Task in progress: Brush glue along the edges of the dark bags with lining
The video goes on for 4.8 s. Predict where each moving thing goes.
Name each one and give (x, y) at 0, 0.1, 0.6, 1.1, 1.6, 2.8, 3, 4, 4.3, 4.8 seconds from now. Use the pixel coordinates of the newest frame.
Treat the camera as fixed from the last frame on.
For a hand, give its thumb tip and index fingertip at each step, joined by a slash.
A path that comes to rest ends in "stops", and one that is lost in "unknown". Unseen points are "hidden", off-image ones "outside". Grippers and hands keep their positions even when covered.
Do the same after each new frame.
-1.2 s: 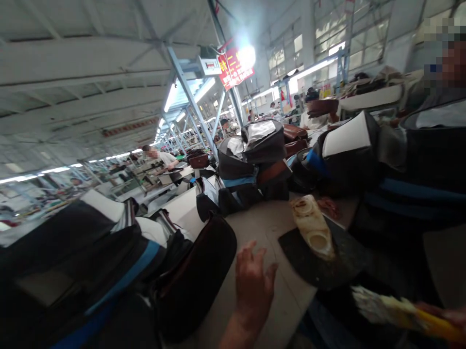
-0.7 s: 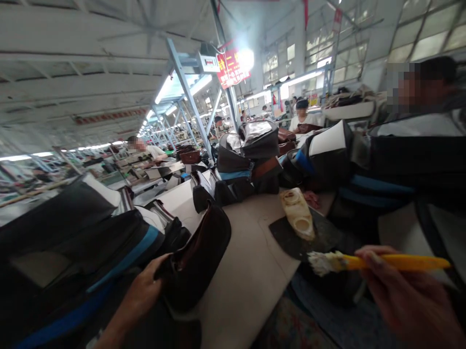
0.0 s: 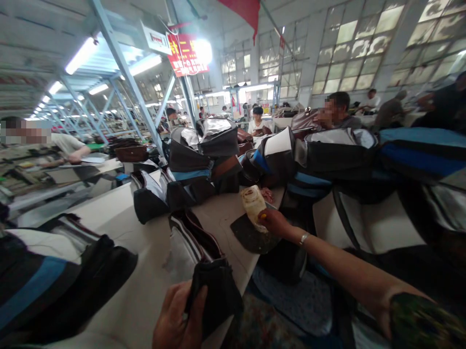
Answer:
dark bag with silver lining: (205, 271) (206, 271) (208, 269) (205, 264) (205, 263) (201, 264) (201, 264) (182, 303) (183, 332) (184, 334)
yellow-handled glue brush: (262, 215) (262, 216) (272, 223) (275, 208) (236, 241) (210, 233) (206, 237) (189, 261) (164, 314) (167, 327)
left hand: (200, 291)/(200, 287) (203, 294)/(202, 285) (210, 280)/(208, 269) (211, 265)/(211, 255) (213, 264)/(215, 251) (219, 275)/(224, 266) (215, 279)/(219, 270) (163, 335)/(165, 313) (145, 317)/(152, 316) (138, 320)/(146, 305)
right hand: (258, 220)/(259, 220) (257, 220)/(260, 219) (266, 226)/(265, 226) (266, 214)/(264, 212) (236, 256)/(237, 252) (206, 248)/(218, 245) (201, 247)/(213, 244) (191, 247)/(194, 250) (138, 326)/(133, 329) outside

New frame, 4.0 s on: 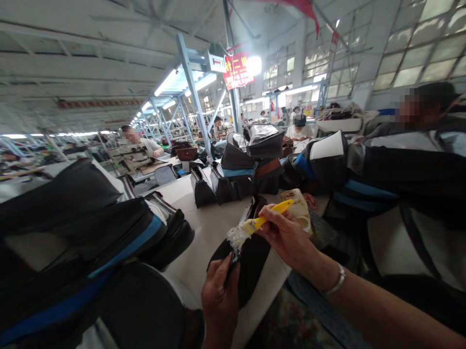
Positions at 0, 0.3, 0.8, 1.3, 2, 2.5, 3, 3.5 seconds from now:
dark bag with silver lining: (244, 257) (253, 268) (253, 271) (239, 252) (241, 229) (245, 240) stops
yellow-handled glue brush: (262, 220) (271, 228) (268, 239) (326, 192) (311, 218) (265, 226) (272, 228) (287, 207)
left hand: (238, 267)/(237, 257) (237, 246)/(236, 250) (232, 246)/(229, 244) (212, 229)/(211, 225) (255, 249)/(237, 232) (254, 241)/(252, 245) (251, 244)/(249, 250) (254, 249)/(251, 241)
right hand: (265, 211)/(264, 215) (257, 231)/(257, 229) (247, 246)/(247, 241) (311, 193)/(311, 191) (312, 212)/(310, 213) (260, 227)/(261, 229) (267, 235)/(267, 235) (275, 212)/(277, 215)

